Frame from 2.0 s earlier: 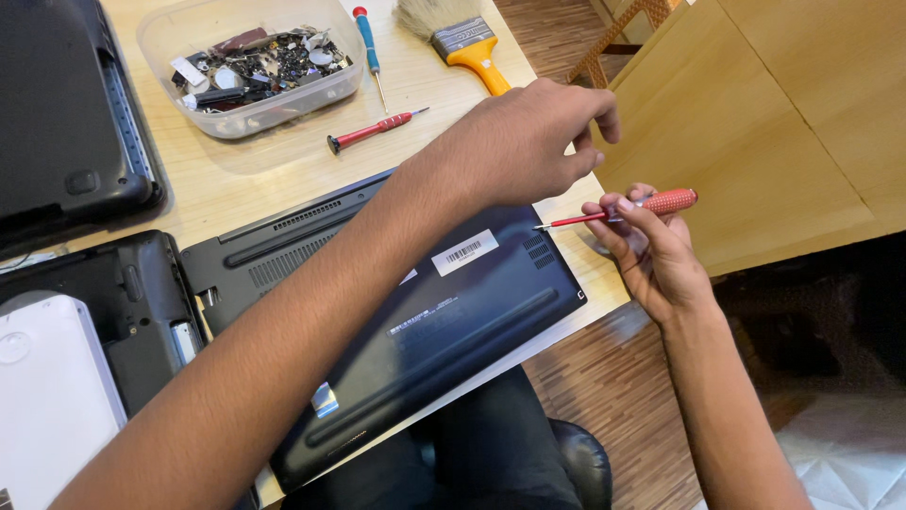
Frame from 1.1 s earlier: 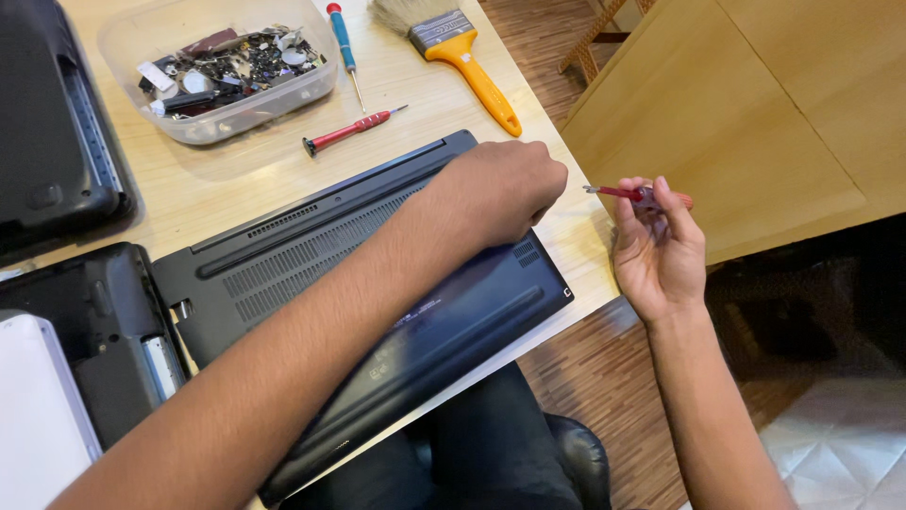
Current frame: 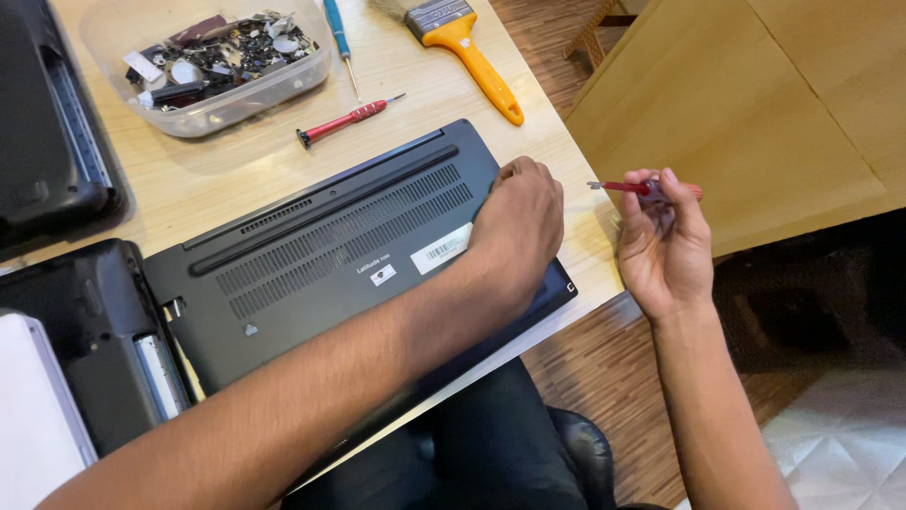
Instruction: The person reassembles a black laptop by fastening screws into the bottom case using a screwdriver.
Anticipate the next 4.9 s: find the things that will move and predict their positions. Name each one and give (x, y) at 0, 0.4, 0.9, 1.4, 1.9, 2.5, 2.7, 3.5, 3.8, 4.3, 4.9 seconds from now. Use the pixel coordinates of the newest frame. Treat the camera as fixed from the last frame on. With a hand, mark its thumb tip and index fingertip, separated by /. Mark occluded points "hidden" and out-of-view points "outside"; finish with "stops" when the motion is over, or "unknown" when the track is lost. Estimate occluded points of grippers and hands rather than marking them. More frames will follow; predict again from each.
red screwdriver with dotted grip: (651, 188) (649, 189) (650, 191) (651, 193) (767, 265) (709, 273) (714, 275) (721, 278) (707, 277) stops
left hand: (506, 269)/(522, 218) (533, 208)/(541, 186) (527, 210)/(532, 207) (535, 225)/(537, 214) (530, 213)/(531, 210) (526, 216)/(532, 203) (541, 227)/(528, 205) (529, 218)/(523, 206) stops
right hand: (670, 186)/(655, 187) (668, 186)/(658, 190) (670, 187)/(660, 190) (671, 188)/(659, 191) (718, 253)/(776, 248) (664, 269)/(718, 264) (667, 270)/(723, 266) (666, 273)/(729, 267) (656, 276)/(713, 269) stops

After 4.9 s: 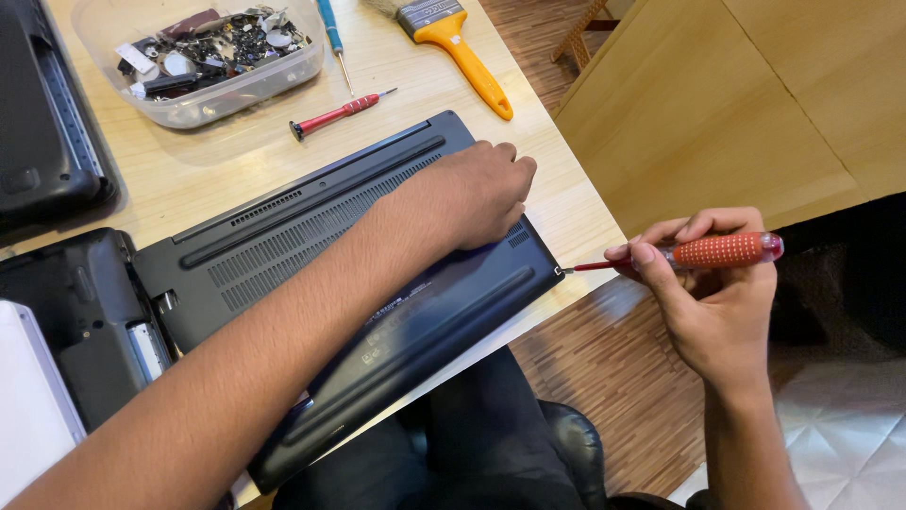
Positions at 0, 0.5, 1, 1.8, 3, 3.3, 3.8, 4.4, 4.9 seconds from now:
red screwdriver with dotted grip: (687, 255) (693, 258) (685, 258) (671, 214) (639, 211) (668, 210) (650, 215) (655, 213) (639, 213)
left hand: (521, 206)/(512, 197) (521, 207)/(512, 197) (527, 205)/(523, 203) (712, 254)/(740, 204) (684, 211)/(696, 178) (682, 225)/(706, 190) (676, 246)/(705, 171) (665, 246)/(704, 182) (663, 251)/(707, 190)
right hand: (640, 255)/(693, 246) (647, 256)/(700, 248) (636, 256)/(690, 247) (631, 234)/(647, 222) (618, 260)/(632, 227) (620, 253)/(633, 238) (607, 244)/(620, 229) (609, 259)/(609, 230) (612, 242)/(621, 222)

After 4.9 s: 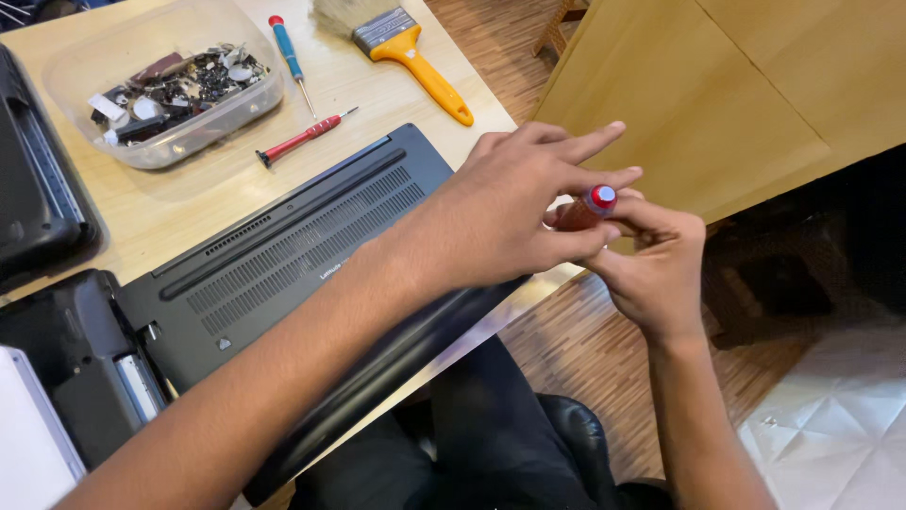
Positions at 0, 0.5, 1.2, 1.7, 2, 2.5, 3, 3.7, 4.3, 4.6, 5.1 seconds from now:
red screwdriver with dotted grip: (580, 214) (595, 213) (599, 229) (618, 213) (627, 215) (602, 168) (561, 161) (552, 159) (551, 156) (559, 151) (549, 154)
left hand: (600, 249)/(638, 186) (619, 245)/(619, 204) (623, 243)/(632, 226) (626, 238)/(665, 203) (639, 237)/(678, 177) (433, 231)/(455, 191) (431, 244)/(456, 193) stops
right hand: (562, 243)/(568, 223) (568, 240)/(580, 231) (566, 251)/(587, 225) (582, 243)/(596, 227) (591, 232)/(616, 238) (571, 180)/(589, 162) (527, 177)/(549, 155) (519, 177)/(538, 155) (516, 176)/(539, 155) (522, 168)/(543, 149) (514, 175)/(535, 155)

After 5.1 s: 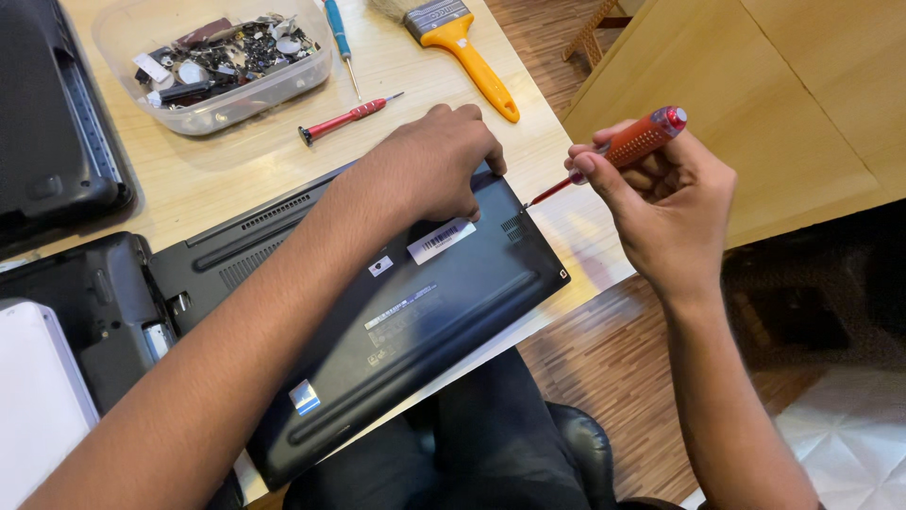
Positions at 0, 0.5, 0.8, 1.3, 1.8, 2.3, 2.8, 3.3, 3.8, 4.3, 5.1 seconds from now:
red screwdriver with dotted grip: (619, 152) (607, 147) (614, 137) (616, 142) (588, 118) (606, 143) (602, 134) (608, 133) (621, 138) (602, 140) (583, 132)
left hand: (472, 232)/(501, 183) (574, 198)/(597, 137) (638, 161)/(635, 128) (654, 159)/(667, 124) (630, 125)/(650, 108) (635, 144)/(647, 110) (634, 155)/(656, 86) (647, 166)/(678, 118) (642, 158)/(666, 121) (625, 163)/(674, 147) (624, 147)/(672, 132)
right hand: (577, 170)/(602, 151) (554, 163)/(598, 150) (561, 177)/(589, 145) (573, 184)/(576, 176) (560, 168)/(571, 138) (533, 186)/(558, 159) (569, 177)/(564, 140) (563, 186)/(570, 169) (580, 187)/(577, 164) (563, 183)/(575, 156) (557, 179)/(565, 171)

